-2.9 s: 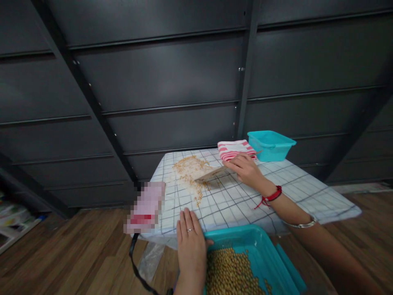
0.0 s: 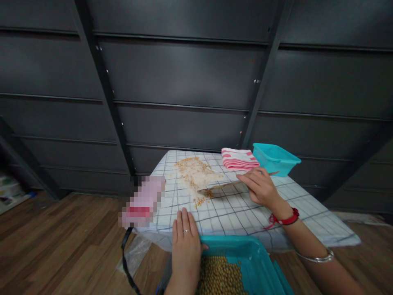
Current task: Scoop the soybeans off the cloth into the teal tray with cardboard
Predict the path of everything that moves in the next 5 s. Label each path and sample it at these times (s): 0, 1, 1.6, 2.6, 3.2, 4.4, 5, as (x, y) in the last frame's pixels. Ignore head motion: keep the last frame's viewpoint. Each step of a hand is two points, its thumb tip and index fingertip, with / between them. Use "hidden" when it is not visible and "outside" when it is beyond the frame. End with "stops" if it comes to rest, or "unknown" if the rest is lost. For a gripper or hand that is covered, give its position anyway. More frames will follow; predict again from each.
brown cardboard sheet: (233, 184) (242, 190) (246, 198) (255, 206) (254, 206) (249, 203) (248, 200)
right hand: (252, 184)/(235, 178) (262, 192)/(243, 184) (271, 198)/(251, 189) (278, 209)/(256, 199) (276, 208)/(254, 199) (261, 196)/(243, 189) (249, 181)/(235, 178)

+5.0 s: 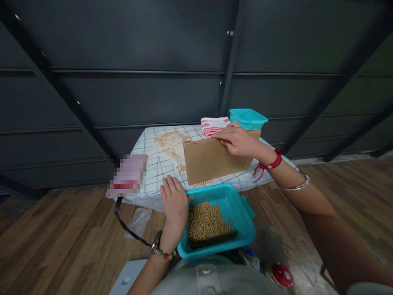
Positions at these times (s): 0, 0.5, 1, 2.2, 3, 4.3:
brown cardboard sheet: (221, 157) (222, 153) (210, 146) (206, 153) (203, 155) (207, 156)
right hand: (221, 141)/(209, 141) (223, 138)/(211, 138) (217, 140)/(205, 137) (220, 148)/(204, 146) (218, 149)/(201, 147) (221, 149)/(206, 148)

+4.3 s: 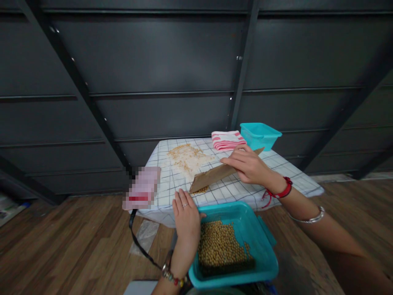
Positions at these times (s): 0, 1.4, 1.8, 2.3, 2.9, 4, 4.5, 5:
brown cardboard sheet: (221, 172) (222, 169) (224, 173) (229, 174) (233, 160) (238, 172) (243, 172) (238, 181)
right hand: (235, 166)/(220, 164) (222, 154)/(210, 154) (225, 156)/(214, 156) (232, 156)/(219, 156) (237, 152)/(224, 148) (243, 160)/(230, 159) (251, 158)/(236, 157) (252, 180)/(233, 177)

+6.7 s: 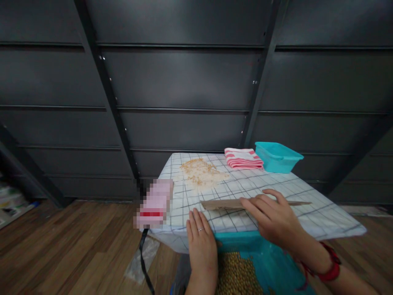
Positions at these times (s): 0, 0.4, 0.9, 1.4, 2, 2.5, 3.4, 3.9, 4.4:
brown cardboard sheet: (249, 204) (256, 216) (252, 210) (238, 185) (225, 181) (229, 172) (228, 160) (225, 150) (206, 147)
right hand: (261, 209)/(241, 203) (271, 220)/(250, 215) (265, 214)/(246, 209) (248, 190)/(233, 187) (226, 187)/(219, 184) (238, 171)/(224, 166) (222, 152)/(221, 151) (220, 146)/(216, 142) (205, 143)/(200, 142)

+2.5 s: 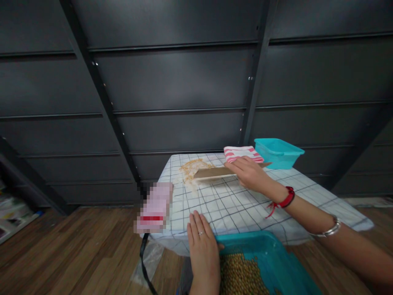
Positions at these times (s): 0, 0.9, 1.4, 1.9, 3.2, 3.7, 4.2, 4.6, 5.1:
brown cardboard sheet: (228, 171) (227, 160) (223, 150) (205, 147) (194, 149) (194, 156) (208, 156) (213, 147) (204, 152)
right hand: (237, 170)/(223, 166) (221, 151)/(219, 151) (217, 146)/(214, 142) (203, 144)/(198, 142) (196, 143)/(189, 144) (201, 147)/(192, 149) (218, 147)/(208, 148) (216, 144)/(208, 142) (204, 148)/(199, 147)

